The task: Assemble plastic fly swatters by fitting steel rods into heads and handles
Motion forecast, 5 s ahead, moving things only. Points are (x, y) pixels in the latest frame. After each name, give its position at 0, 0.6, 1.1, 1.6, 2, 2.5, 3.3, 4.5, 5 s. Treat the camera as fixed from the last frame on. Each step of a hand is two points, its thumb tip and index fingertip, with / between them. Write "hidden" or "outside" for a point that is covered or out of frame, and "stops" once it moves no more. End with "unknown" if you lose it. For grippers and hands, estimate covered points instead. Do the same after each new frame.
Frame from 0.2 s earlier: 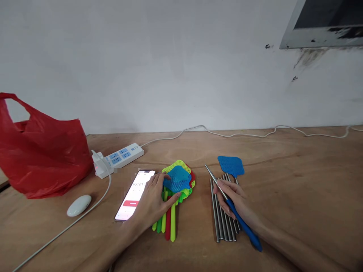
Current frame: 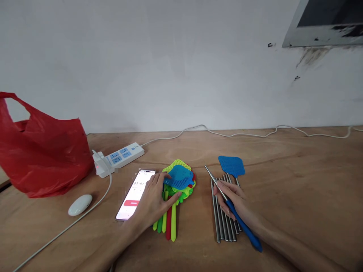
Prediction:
steel rod with blue handle: (233, 209) (233, 205) (232, 205) (230, 193) (237, 187) (250, 193) (238, 225) (236, 224) (234, 222)
blue swatter head: (180, 177) (183, 179) (184, 179) (183, 184) (183, 186) (179, 183) (175, 198) (171, 199) (176, 194)
left hand: (180, 191)/(172, 179) (182, 195)/(183, 179) (195, 197)/(190, 170) (190, 203)/(190, 176) (188, 204)/(190, 178) (188, 203)/(183, 166) (188, 211)/(175, 174) (172, 193)/(169, 171) (178, 188)/(176, 167)
right hand: (216, 180)/(214, 196) (218, 177)/(215, 192) (218, 180)/(215, 196) (221, 173)/(219, 186) (228, 165)/(223, 178) (232, 174)/(225, 190) (221, 221)/(214, 221) (218, 220)/(214, 218) (215, 216)/(211, 223)

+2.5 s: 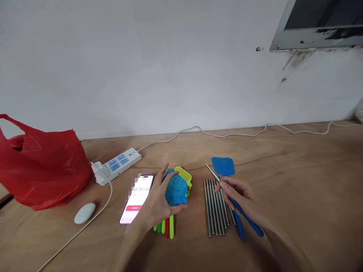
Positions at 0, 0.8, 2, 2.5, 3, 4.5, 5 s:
steel rod with blue handle: (234, 200) (225, 223) (225, 222) (222, 221) (220, 230) hidden (230, 186)
blue swatter head: (176, 190) (171, 205) (168, 208) (173, 203) (189, 168) hidden (218, 163)
left hand: (184, 205)/(179, 172) (185, 213)/(171, 182) (169, 200)/(166, 180) (175, 195)/(172, 176) (160, 193)/(158, 182) (174, 210)/(180, 207) (171, 208)/(174, 204)
right hand: (220, 182)/(215, 195) (212, 220)/(207, 220) (210, 219)/(207, 217) (208, 216)/(204, 221) (206, 199)/(204, 205) unknown

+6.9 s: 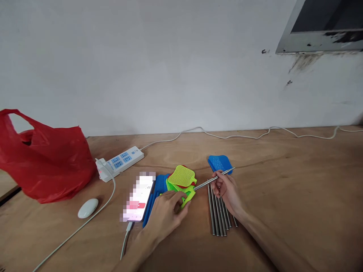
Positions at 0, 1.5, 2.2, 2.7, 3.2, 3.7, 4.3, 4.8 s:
lime green swatter head: (182, 176) (182, 175) (182, 179) (184, 183) (181, 188) (175, 180) stops
lime green handle: (187, 199) (226, 212) (227, 213) (230, 214) (229, 216) (234, 221) stops
steel rod: (214, 178) (216, 177) (215, 178) (212, 181) (208, 183) (202, 198) stops
left hand: (188, 200)/(188, 202) (189, 203)/(196, 193) (186, 198)/(187, 185) (185, 198)/(183, 192) (184, 201)/(178, 197) (180, 188)/(173, 185) stops
right hand: (217, 171)/(215, 178) (212, 171)/(215, 186) (211, 172)/(215, 187) (210, 175)/(210, 190) (205, 178)/(203, 192) (197, 197)/(193, 209) (197, 198)/(193, 208) (194, 200)/(193, 209)

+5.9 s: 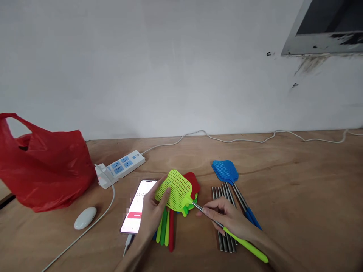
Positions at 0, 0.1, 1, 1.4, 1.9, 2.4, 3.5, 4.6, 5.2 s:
lime green swatter head: (175, 190) (175, 190) (177, 191) (186, 176) (222, 159) (225, 167) stops
lime green handle: (246, 244) (247, 245) (251, 250) (251, 250) (257, 229) (248, 231) (250, 240) stops
steel rod: (208, 215) (208, 215) (211, 216) (215, 206) (236, 186) (236, 191) hidden hidden hidden
left hand: (171, 187)/(170, 176) (172, 187)/(170, 177) (174, 192)/(171, 177) (162, 184)/(158, 173) (171, 188)/(173, 187) (175, 194)/(180, 195) (180, 199)/(184, 199) stops
right hand: (201, 208)/(195, 220) (201, 209)/(195, 220) (201, 207)/(199, 220) (204, 205)/(204, 203) (231, 181)/(233, 185) (236, 189)/(235, 183) (230, 195)/(224, 191) (233, 195)/(227, 191) (229, 201)/(224, 191)

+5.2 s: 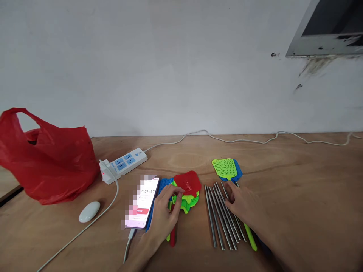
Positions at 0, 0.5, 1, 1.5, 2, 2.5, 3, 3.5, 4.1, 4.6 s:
steel rod: (236, 214) (231, 197) (231, 203) (225, 192) (223, 200) (220, 201) (215, 202) (212, 203) (214, 203) (229, 200)
red handle: (172, 234) (172, 234) (175, 226) (189, 225) (194, 227) (191, 229) (188, 233) (190, 231) (193, 227) (205, 224)
left hand: (180, 194)/(184, 195) (174, 188)/(177, 190) (176, 228)/(174, 206) (185, 225)/(189, 210) (194, 228)/(198, 217) (195, 227)/(199, 220) (196, 229)/(198, 226) (196, 226)/(197, 223) (193, 226)/(196, 223) (178, 216)/(181, 205)
right hand: (229, 200)/(225, 190) (223, 184)/(222, 179) (221, 185)/(221, 185) (231, 177)/(226, 181) (230, 181)/(227, 187) (228, 182)/(225, 188) (221, 185)/(220, 191) (217, 190)/(212, 200) (215, 192)/(208, 201) (228, 184)/(221, 193)

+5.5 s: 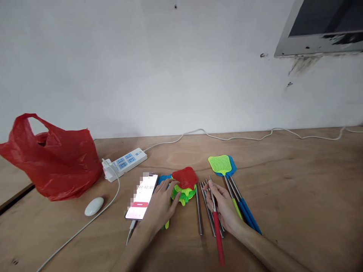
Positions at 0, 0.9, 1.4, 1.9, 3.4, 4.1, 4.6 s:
steel rod: (212, 196) (211, 196) (205, 208) (206, 208) (213, 199) (206, 185) (201, 197)
red handle: (219, 239) (217, 237) (236, 242) (236, 241) (234, 238) (186, 203) hidden
red swatter head: (185, 178) (187, 178) (183, 178) (181, 180) (195, 168) (227, 164) (222, 168)
left hand: (179, 191)/(181, 184) (191, 187)/(186, 169) (188, 188)/(180, 171) (184, 191)/(178, 173) (175, 179)/(179, 179) (180, 187)/(183, 190) (194, 209)/(195, 217)
right hand: (210, 181)/(205, 193) (209, 180)/(204, 194) (196, 196)/(194, 207) (197, 197)/(194, 209) (204, 183)/(205, 191) (214, 176)/(212, 178) (207, 187)/(207, 190)

